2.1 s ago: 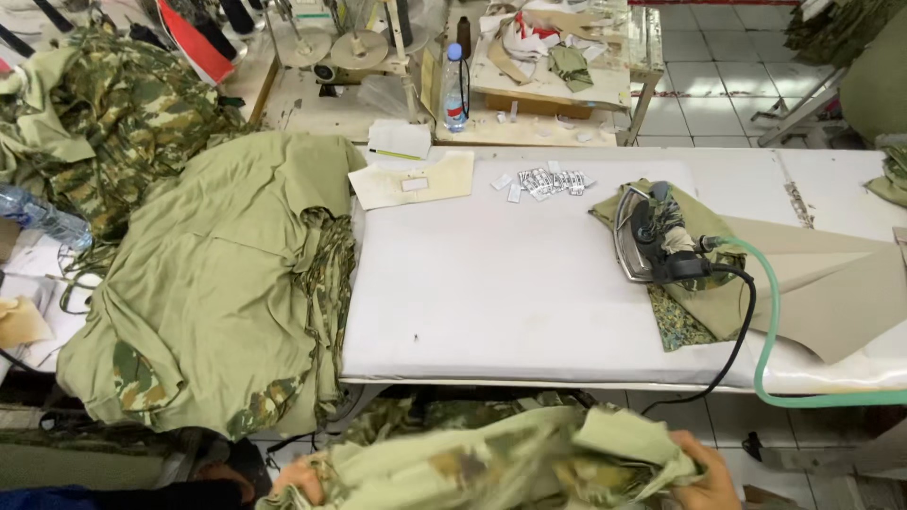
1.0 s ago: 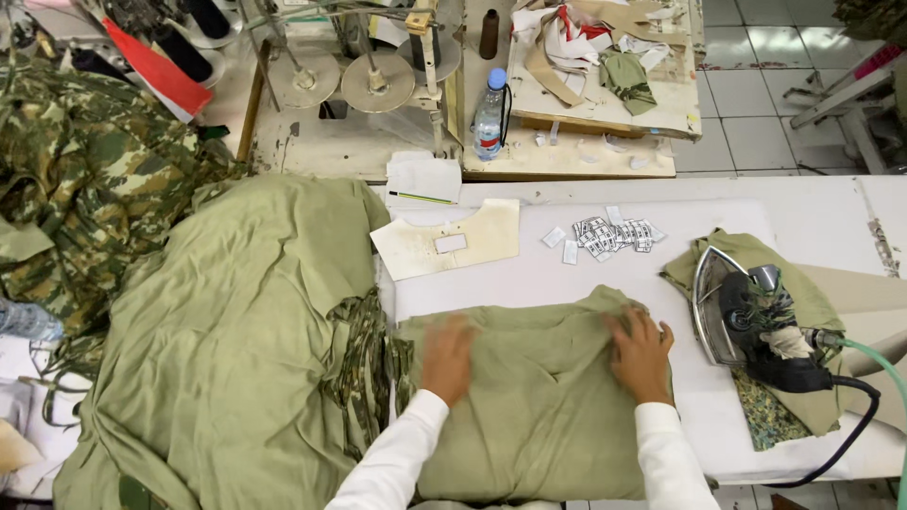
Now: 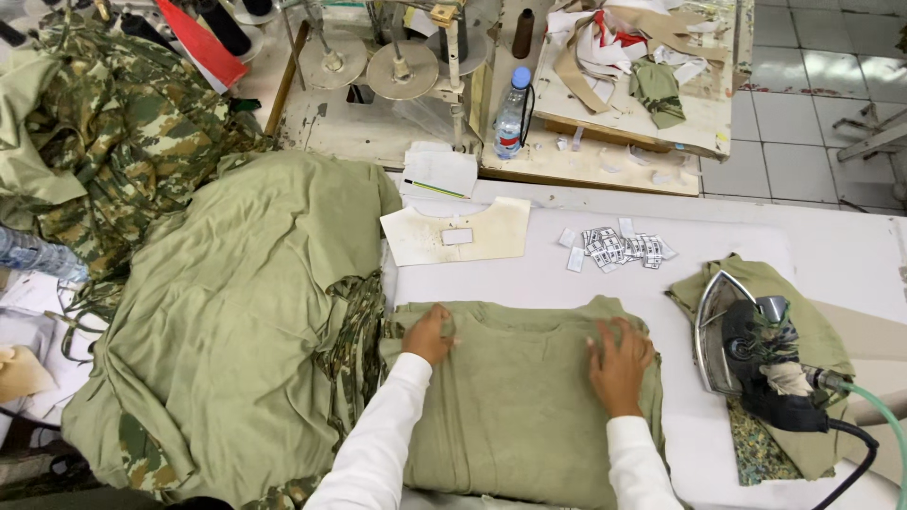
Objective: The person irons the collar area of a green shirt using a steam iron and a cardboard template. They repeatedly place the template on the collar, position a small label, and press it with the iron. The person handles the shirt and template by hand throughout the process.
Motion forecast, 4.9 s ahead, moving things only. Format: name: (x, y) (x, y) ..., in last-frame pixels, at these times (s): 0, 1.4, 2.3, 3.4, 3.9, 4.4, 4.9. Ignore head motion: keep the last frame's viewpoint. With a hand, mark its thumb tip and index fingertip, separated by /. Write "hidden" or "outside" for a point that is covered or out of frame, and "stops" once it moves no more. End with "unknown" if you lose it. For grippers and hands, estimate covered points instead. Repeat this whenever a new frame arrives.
green and camouflage shirt panels: (524, 404) (518, 393) (516, 396) (521, 402) (518, 446) (512, 449) (523, 462)
left hand: (453, 333)/(445, 318) (465, 320)/(452, 291) (406, 387)/(387, 382) (453, 337)/(442, 300) (411, 487)/(423, 466) (578, 498)/(581, 475) (563, 504)/(563, 470)
right hand: (595, 338)/(600, 320) (551, 337)/(563, 309) (655, 400)/(659, 407) (593, 334)/(598, 310) outside/(614, 493) (635, 506)/(637, 502) (688, 501)/(686, 507)

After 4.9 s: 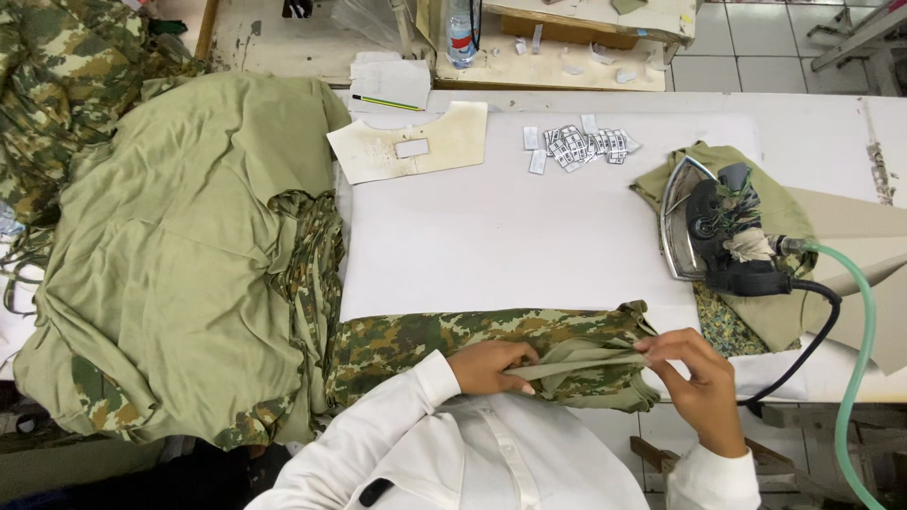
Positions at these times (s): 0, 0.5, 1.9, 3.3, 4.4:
green and camouflage shirt panels: (489, 354) (488, 354) (496, 302) stops
left hand: (532, 388)/(532, 362) (524, 379)/(533, 363) (478, 241)/(488, 221) (454, 215)/(437, 192) (416, 174)/(390, 151)
right hand: (653, 364)/(651, 368) (593, 366)/(597, 339) (581, 267)/(601, 258) (516, 203)/(516, 187) (579, 227)/(599, 204)

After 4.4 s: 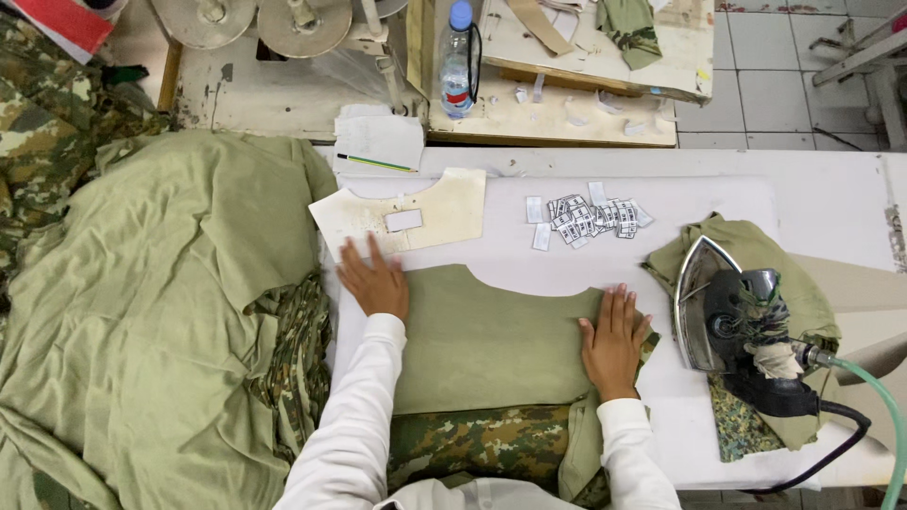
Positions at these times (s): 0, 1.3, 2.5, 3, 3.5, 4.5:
green and camouflage shirt panels: (496, 380) (478, 370) (498, 392) stops
cardboard collar template: (402, 220) (313, 393) (516, 336) (519, 324) (520, 323) (517, 314)
left hand: (404, 254)/(375, 231) (267, 449)/(181, 506) (461, 335)/(426, 310) (469, 333)/(444, 300) (493, 331)/(492, 297) (491, 309)/(472, 271)
right hand: (583, 318)/(603, 291) (604, 298)/(590, 291) (572, 339)/(586, 313) (566, 350)/(579, 319) (556, 331)/(575, 305) (540, 315)/(571, 292)

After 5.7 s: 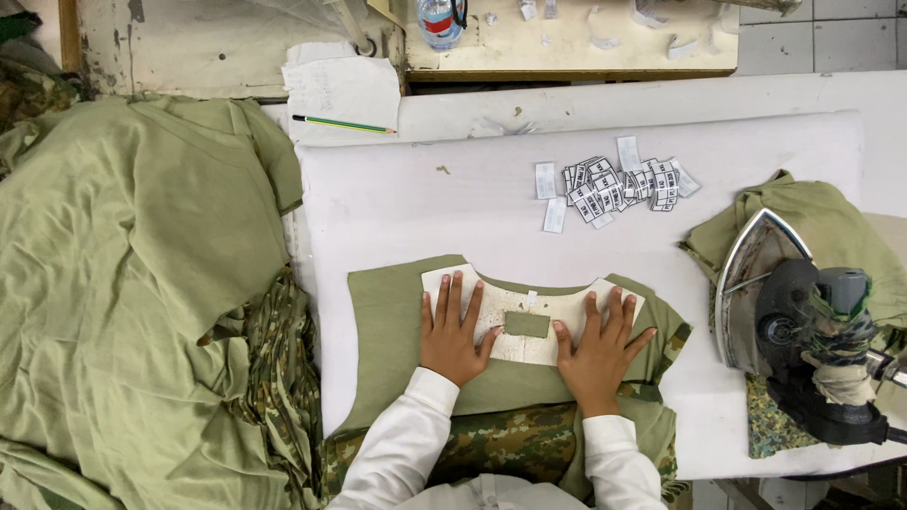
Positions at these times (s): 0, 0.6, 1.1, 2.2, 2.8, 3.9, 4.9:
right hand: (555, 321)/(591, 296) (553, 320)/(591, 297) (551, 321)/(591, 298) (555, 331)/(594, 306) (554, 335)/(590, 306) (551, 331)/(588, 305) (581, 231)/(590, 222)

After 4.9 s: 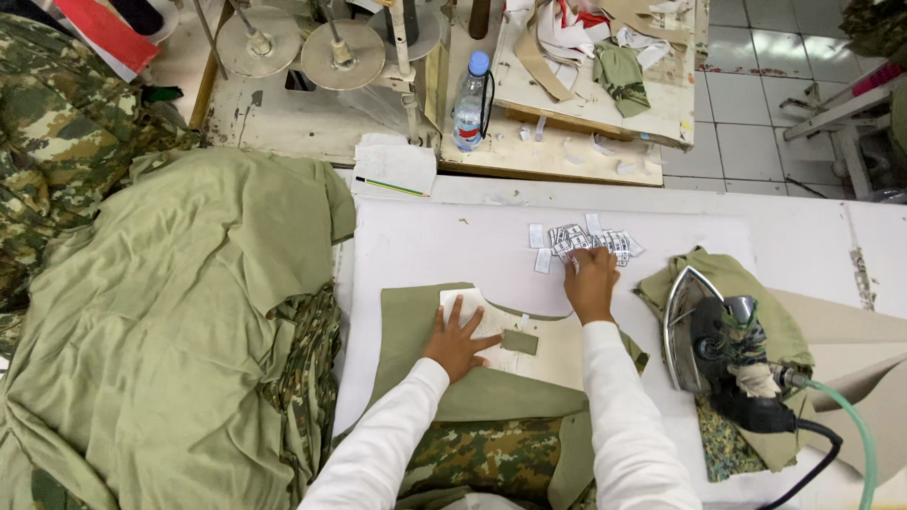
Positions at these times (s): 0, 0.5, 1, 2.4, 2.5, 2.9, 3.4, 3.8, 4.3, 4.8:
cardboard collar template: (519, 341) (520, 340) (516, 347) (520, 342) (521, 341) (512, 343) (491, 341) (485, 338) stops
small white printed label: hidden (542, 246) (525, 331) (518, 340) stops
steam iron with green hose: (723, 347) (723, 347) (723, 347) (715, 337) (712, 336) (584, 334) (554, 346) (546, 357) (539, 352) (544, 357)
left hand: (488, 363)/(502, 336) (489, 362)/(503, 332) (485, 364)/(498, 329) (488, 361)/(507, 336) (488, 362)/(506, 336) (490, 362)/(507, 337) (488, 364)/(504, 338) (488, 362)/(492, 324) (487, 360)/(481, 317) (469, 336)/(432, 300)
right hand: (563, 268)/(569, 262) (547, 256)/(554, 253) (526, 341)/(527, 326) (717, 325)/(757, 312) (714, 331)/(737, 322) (596, 334)/(609, 307) (541, 321)/(572, 316) (537, 324)/(565, 335) stops

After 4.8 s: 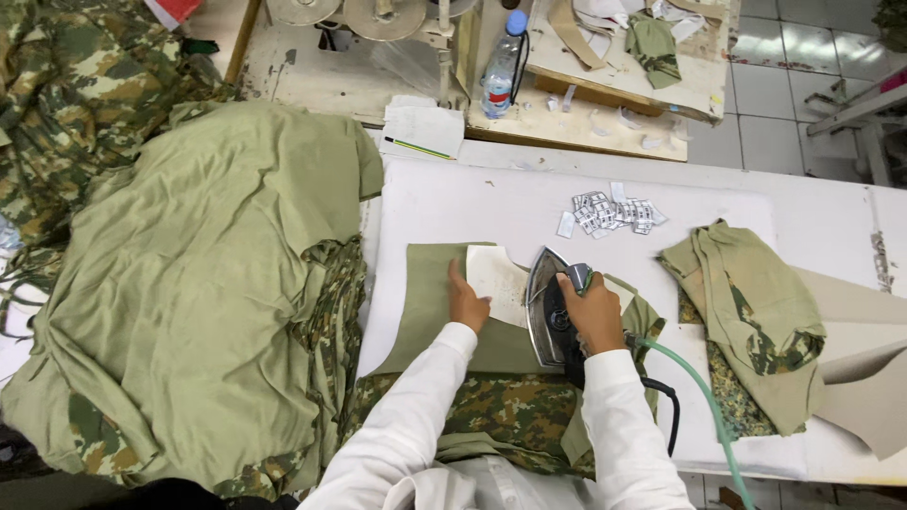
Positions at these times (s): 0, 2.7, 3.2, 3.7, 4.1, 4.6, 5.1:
green and camouflage shirt panels: (510, 368) (502, 344) (516, 348) (526, 350) (535, 354) (535, 365) (539, 370)
cardboard collar template: (510, 290) (434, 203) stops
steam iron with green hose: (565, 315) (780, 316) stops
left hand: (490, 296)/(456, 259) (459, 414)/(462, 421) (461, 399)/(474, 400) (505, 390)/(501, 395) (490, 316)/(488, 292) (511, 332)/(516, 304) (485, 349)/(487, 321)

